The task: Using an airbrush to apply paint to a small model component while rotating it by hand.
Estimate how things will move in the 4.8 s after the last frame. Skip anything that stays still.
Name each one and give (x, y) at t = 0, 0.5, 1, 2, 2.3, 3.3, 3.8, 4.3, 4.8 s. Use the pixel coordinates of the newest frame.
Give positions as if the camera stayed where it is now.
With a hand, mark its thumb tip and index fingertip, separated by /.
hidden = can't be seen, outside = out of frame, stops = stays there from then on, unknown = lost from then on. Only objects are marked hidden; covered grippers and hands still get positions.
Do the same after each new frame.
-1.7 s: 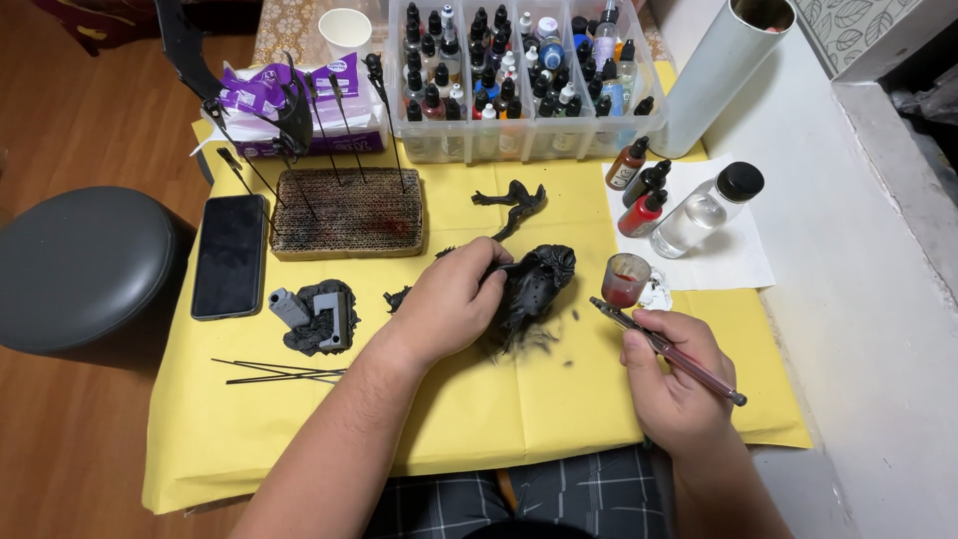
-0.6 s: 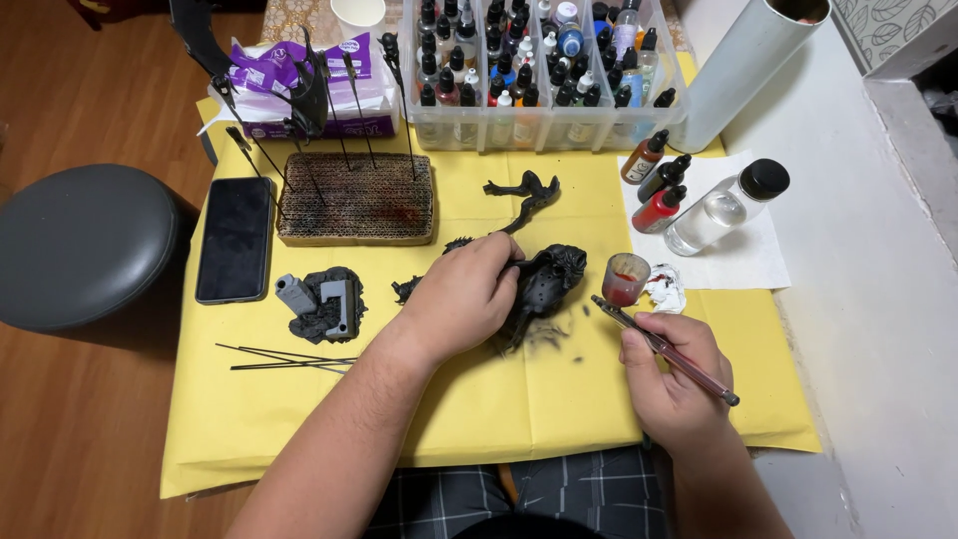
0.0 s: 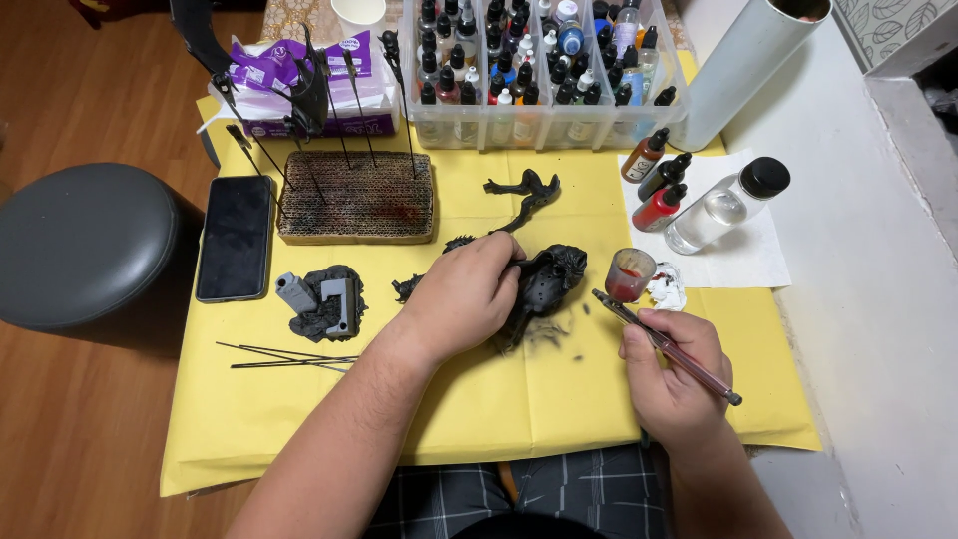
airbrush with red handle and paint cup: (660, 341) (656, 345) (662, 344) (670, 343) (669, 346) (666, 354) (712, 349) (695, 350) (690, 348)
right hand: (634, 331)/(649, 317) (629, 336)/(645, 320) (636, 334)/(653, 320) (643, 336)/(659, 323) (643, 338)/(659, 327) (638, 347)/(655, 331) (682, 340)/(691, 318) (669, 345)/(682, 329) (661, 345)/(677, 328)

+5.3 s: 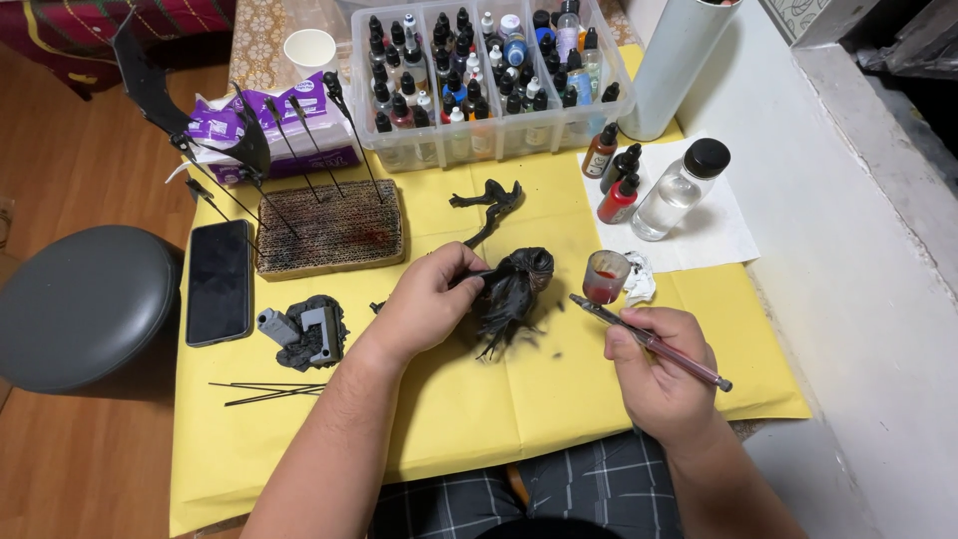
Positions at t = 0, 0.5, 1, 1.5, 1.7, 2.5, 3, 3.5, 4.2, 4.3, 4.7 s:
right hand: (617, 327)/(628, 317) (626, 318)/(636, 308) (619, 318)/(630, 308) (611, 319)/(623, 311) (609, 321)/(620, 313) (609, 319)/(621, 310) (610, 314)/(622, 306) (601, 322)/(613, 314) (616, 323)/(626, 309) (618, 320)/(624, 302) (610, 321)/(613, 304)

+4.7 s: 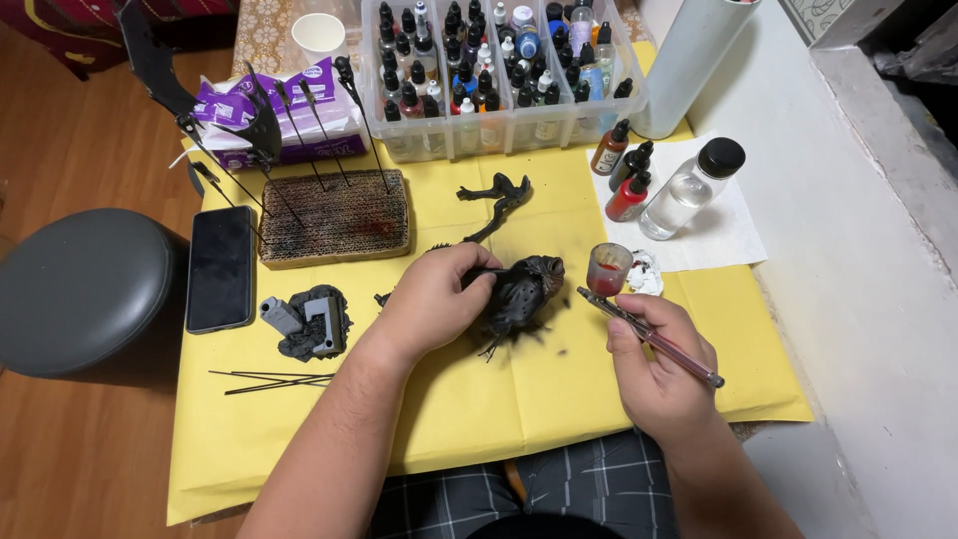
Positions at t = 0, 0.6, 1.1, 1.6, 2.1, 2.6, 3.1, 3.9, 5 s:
airbrush with red handle and paint cup: (645, 331) (632, 324) (656, 322) (660, 335) (674, 338) (699, 341) (673, 355) (636, 346) (642, 340)
left hand: (488, 276)/(500, 265) (492, 277)/(500, 266) (489, 271)/(499, 262) (482, 269)/(490, 265) (487, 276)/(497, 276) (479, 306)/(492, 289) (473, 324)/(483, 323) (490, 319)/(500, 309) (494, 321)/(503, 310)
right hand: (621, 319)/(624, 302) (608, 315)/(614, 304) (631, 308)/(635, 289) (633, 330)/(643, 309) (647, 334)/(655, 312) (672, 331)/(682, 313) (645, 347)/(650, 322) (610, 341)/(617, 325) (619, 337)/(627, 322)

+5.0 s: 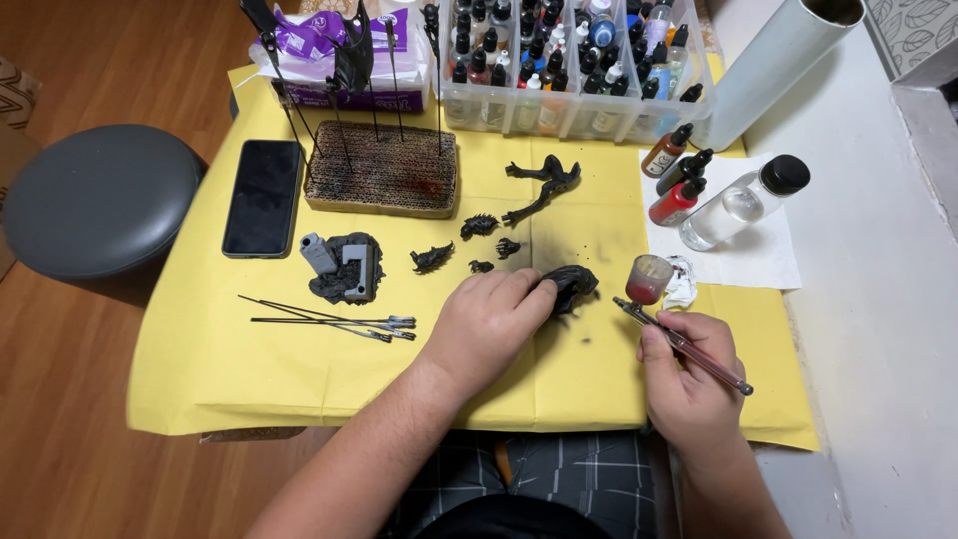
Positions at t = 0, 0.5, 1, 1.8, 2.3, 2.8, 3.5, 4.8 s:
airbrush with red handle and paint cup: (677, 340) (677, 337) (672, 344) (670, 347) (671, 346) (677, 344) (696, 347) (658, 362)
left hand: (532, 296)/(545, 286) (533, 296)/(547, 288) (533, 297)/(546, 286) (533, 299)/(545, 288) (531, 297)/(546, 288) (533, 298)/(545, 289) (528, 292)/(530, 277) (528, 288)/(527, 274)
right hand: (654, 333)/(664, 320) (655, 329)/(669, 317) (648, 339)/(660, 325) (646, 340)/(659, 328) (647, 340)/(661, 327) (654, 336)/(669, 323) (671, 336)/(682, 312) (634, 356)/(645, 336)

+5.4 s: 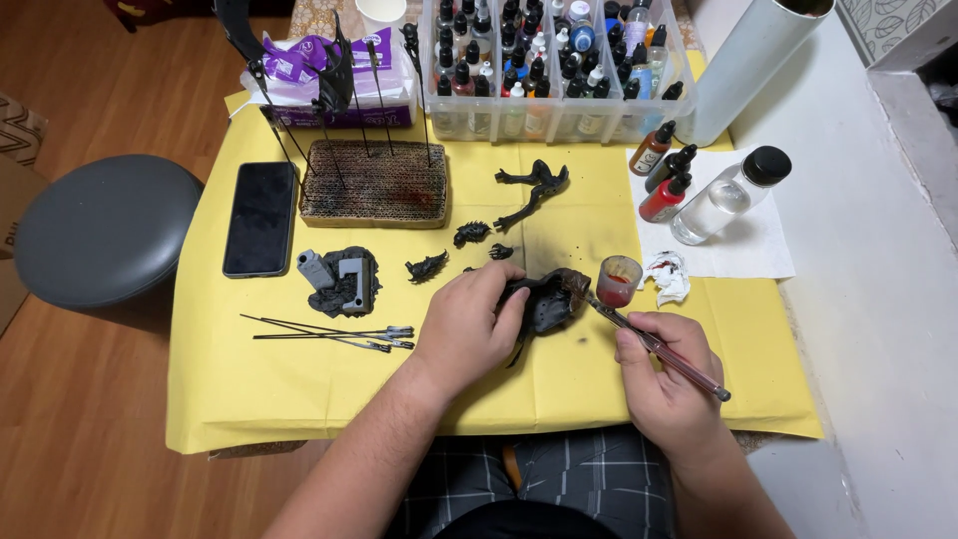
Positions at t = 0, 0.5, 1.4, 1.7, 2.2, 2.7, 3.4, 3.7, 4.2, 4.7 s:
airbrush with red handle and paint cup: (651, 343) (653, 338) (691, 349) (698, 340) (698, 340) (709, 344) (711, 350) (712, 349) (727, 346) (731, 341)
black creature model body: (548, 304) (550, 307) (558, 282) (559, 283) (559, 283) (562, 283) (559, 299) (558, 298) (546, 245) (562, 267)
left hand: (521, 294)/(521, 280) (524, 298)/(525, 283) (530, 297)/(531, 286) (530, 299)/(532, 288) (532, 299)/(531, 291) (536, 303)/(536, 297) (532, 325)/(542, 313) (532, 311)/(535, 310) (509, 266)/(489, 273) (525, 280)/(514, 284)
right hand: (627, 336)/(638, 320) (623, 328)/(639, 313) (663, 337)/(670, 320) (670, 330)/(684, 317) (673, 330)/(687, 319) (681, 335)/(694, 311) (685, 340)/(695, 317) (687, 341)/(695, 316) (703, 336)/(713, 313) (704, 328)/(716, 305)

